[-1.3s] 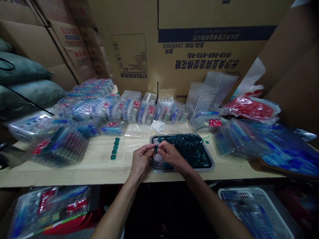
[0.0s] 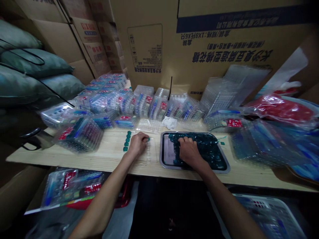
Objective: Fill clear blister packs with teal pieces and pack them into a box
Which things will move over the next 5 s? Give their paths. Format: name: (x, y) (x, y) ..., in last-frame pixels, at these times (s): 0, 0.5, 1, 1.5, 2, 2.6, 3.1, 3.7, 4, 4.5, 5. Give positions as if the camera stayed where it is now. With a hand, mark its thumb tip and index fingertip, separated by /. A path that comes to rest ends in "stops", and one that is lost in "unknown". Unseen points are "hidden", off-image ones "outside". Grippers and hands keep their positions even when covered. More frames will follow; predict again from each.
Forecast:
small teal piece: hidden hidden hidden (180, 135) (174, 135) (173, 135) (163, 140) (152, 141) stops
left hand: (146, 139)/(149, 138) (149, 139)/(152, 137) (151, 142)/(155, 139) (158, 139)/(159, 135) (171, 136)/(170, 133) (171, 136)/(169, 134) (164, 140)/(162, 137) (152, 141)/(153, 141) (153, 144)/(155, 143) (155, 140)/(155, 136) (150, 145)/(151, 142)
right hand: (182, 147)/(180, 143) (181, 146)/(178, 142) (182, 145)/(177, 142) (183, 138)/(178, 135) (180, 140)/(175, 135) (174, 144)/(171, 134) (169, 147)/(163, 143) (177, 148)/(169, 144) (175, 146)/(168, 142) (166, 142)/(162, 141) (170, 154)/(167, 151)

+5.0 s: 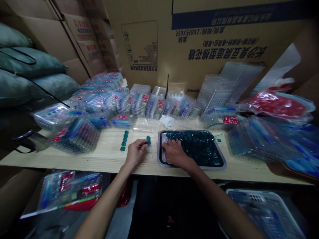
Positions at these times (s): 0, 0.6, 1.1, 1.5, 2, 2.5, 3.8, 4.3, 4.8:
small teal piece: hidden (164, 142) (162, 142) (158, 143) (154, 145) hidden (159, 144) stops
left hand: (147, 144)/(148, 141) (150, 145)/(152, 143) (161, 144)/(159, 141) (156, 145)/(156, 140) (152, 141)/(153, 144) (156, 142)/(156, 145) (158, 146)/(158, 144) (159, 147)/(160, 146) (158, 146)/(160, 146)
right hand: (168, 152)/(165, 149) (165, 142)/(164, 143) (163, 145)/(161, 145) (162, 146)/(157, 142) (160, 153)/(153, 144) (157, 155)/(153, 145) (163, 143)/(162, 146) (162, 146)/(160, 148) (161, 146)/(161, 146)

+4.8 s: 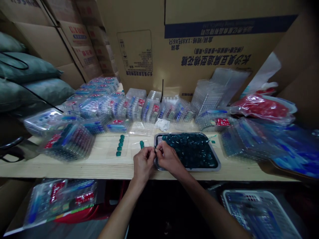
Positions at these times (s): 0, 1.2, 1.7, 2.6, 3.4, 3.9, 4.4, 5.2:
small teal piece: (155, 150) (157, 152) (157, 154) (158, 158) (159, 155) (154, 155) (161, 157) (143, 153)
left hand: (154, 150)/(156, 151) (158, 151)/(156, 153) (157, 154)/(156, 156) (157, 157)/(156, 159) (159, 155)/(156, 155) (152, 155)/(150, 153) (161, 160)/(160, 159) (142, 155)/(143, 152)
right hand: (157, 151)/(157, 151) (160, 152)/(158, 153) (160, 154)/(158, 156) (159, 158)/(158, 156) (161, 155)/(161, 157) (162, 152)/(157, 152) (166, 155)/(164, 157) (176, 153)/(171, 153)

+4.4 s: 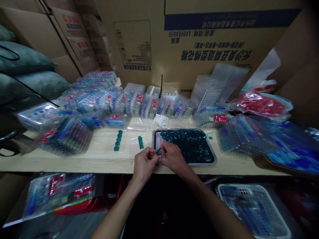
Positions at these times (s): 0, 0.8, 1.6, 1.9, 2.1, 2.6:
small teal piece: (159, 152) (141, 148) (143, 149) (143, 147) (143, 147) hidden
left hand: (159, 154)/(158, 153) (140, 149)/(141, 147) (144, 151)/(146, 151) (142, 154)/(148, 150) (139, 156)/(146, 150) (157, 145)/(161, 143)
right hand: (164, 150)/(162, 152) (174, 148)/(169, 148) (151, 164)/(147, 163) (151, 162)/(147, 161) (167, 147)/(163, 143) (178, 138)/(177, 135)

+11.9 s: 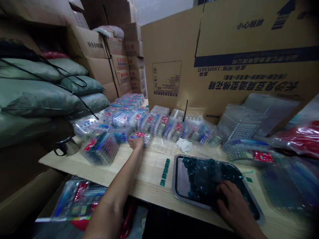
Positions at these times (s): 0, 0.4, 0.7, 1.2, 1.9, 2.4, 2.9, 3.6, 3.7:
clear blister pack with five teal pieces: (162, 172) (162, 172) (162, 172) (162, 172) (162, 172) (162, 172) (162, 172) (159, 172) (148, 172)
blister pack with blue pen and red pieces: (139, 137) (139, 143) (131, 151) (130, 150) (143, 177) (144, 172) (146, 177) (146, 177) hidden
stack of blister packs with blue pens and red pieces: (140, 140) (140, 147) (131, 155) stops
left hand: (143, 137)/(134, 138) (138, 142)/(137, 143) (126, 150)/(124, 151) (128, 146)/(124, 147) (136, 171)/(133, 169) (132, 169)/(133, 167) (124, 162)/(121, 156) (162, 169)/(160, 163) (148, 164)/(146, 159)
right hand: (221, 197)/(218, 193) (223, 196)/(222, 194) (230, 194)/(228, 190) (219, 193)/(217, 191) (238, 190)/(233, 186) (235, 187)/(230, 185) (229, 175)/(231, 181) (162, 203)/(156, 186) (163, 188)/(156, 178)

